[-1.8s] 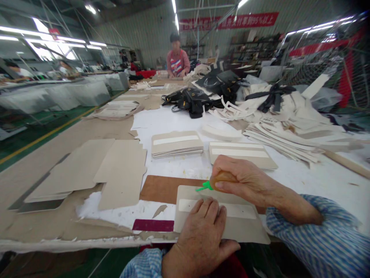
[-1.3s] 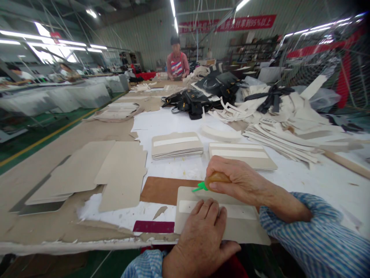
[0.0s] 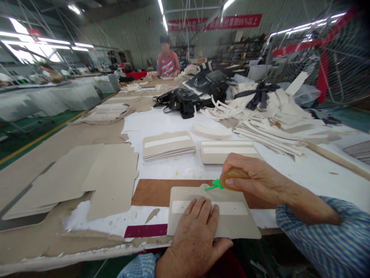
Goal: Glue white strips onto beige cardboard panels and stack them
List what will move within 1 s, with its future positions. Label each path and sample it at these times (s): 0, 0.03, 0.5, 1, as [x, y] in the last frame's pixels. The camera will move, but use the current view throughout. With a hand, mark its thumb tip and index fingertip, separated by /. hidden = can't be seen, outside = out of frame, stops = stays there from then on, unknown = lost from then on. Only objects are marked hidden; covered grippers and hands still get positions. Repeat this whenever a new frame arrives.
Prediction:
amber glue bottle with green nozzle: [233, 179] [233, 179] [247, 180] [271, 184]
right hand: [225, 180]/[225, 178] [225, 180]/[226, 178] [238, 180]/[239, 179] [260, 182]/[263, 183]

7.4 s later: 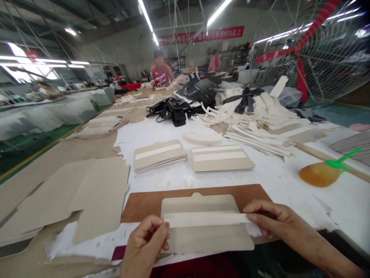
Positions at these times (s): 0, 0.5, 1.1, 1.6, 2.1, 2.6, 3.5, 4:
narrow white strip: [207, 219] [200, 203] [201, 203] [202, 203] [198, 201] stops
left hand: [168, 220]/[165, 236] [162, 208]/[162, 221] [163, 207]/[164, 216] [163, 208]/[163, 213] [164, 206]/[167, 206] [163, 206]/[165, 207] [197, 223]/[192, 203] [199, 219]/[193, 205]
right hand: [246, 213]/[246, 220] [231, 197]/[233, 200] [230, 200]/[235, 203] [230, 201]/[236, 205] [229, 196]/[233, 202] [230, 198]/[234, 205] [212, 210]/[207, 208] [208, 209]/[205, 207]

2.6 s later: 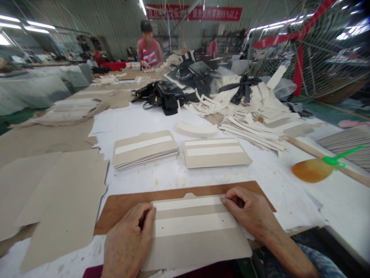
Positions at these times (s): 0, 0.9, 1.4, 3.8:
beige cardboard panel with tab: [195, 229] [195, 229] [195, 229] [218, 154]
narrow white strip: [188, 203] [191, 207] [190, 203] [217, 142]
left hand: [149, 210]/[152, 210] [189, 228]/[184, 206] [191, 224]/[184, 207] [195, 171]/[181, 153]
right hand: [225, 197]/[228, 205] [206, 214]/[201, 211] [202, 212]/[198, 210] [243, 146]/[240, 141]

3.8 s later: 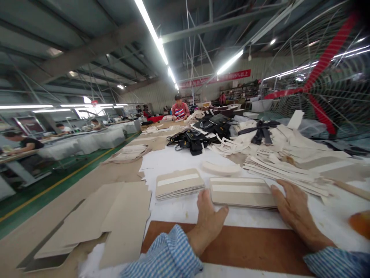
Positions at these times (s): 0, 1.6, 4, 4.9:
amber glue bottle with green nozzle: [361, 225] hidden hidden [216, 227]
beige cardboard panel with tab: [179, 181] [177, 179] [224, 270] [224, 270]
left hand: [222, 206]/[209, 188] [160, 180]/[157, 180] outside/[233, 269] outside/[237, 271]
right hand: [271, 186]/[269, 182] [192, 169]/[194, 167] unknown

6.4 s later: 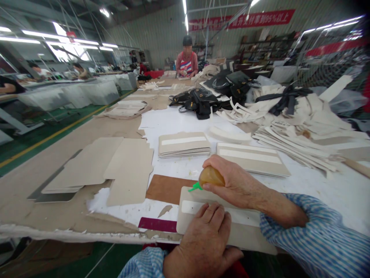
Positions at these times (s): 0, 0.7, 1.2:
amber glue bottle with green nozzle: [211, 179] [221, 177] [235, 179]
right hand: [206, 183]/[203, 172] [215, 182]/[213, 170] [227, 183]/[225, 170]

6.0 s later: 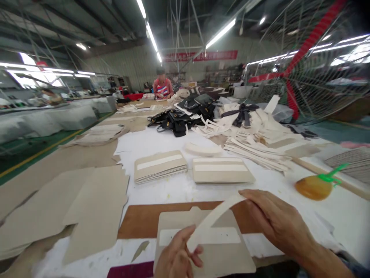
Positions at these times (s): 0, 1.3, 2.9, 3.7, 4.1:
narrow white strip: [213, 216] [201, 221] [201, 220] [195, 217] [196, 215]
right hand: [250, 201]/[240, 194] [231, 212]/[231, 213] [231, 217]/[234, 217] [228, 213]/[233, 224] [234, 205]/[237, 216]

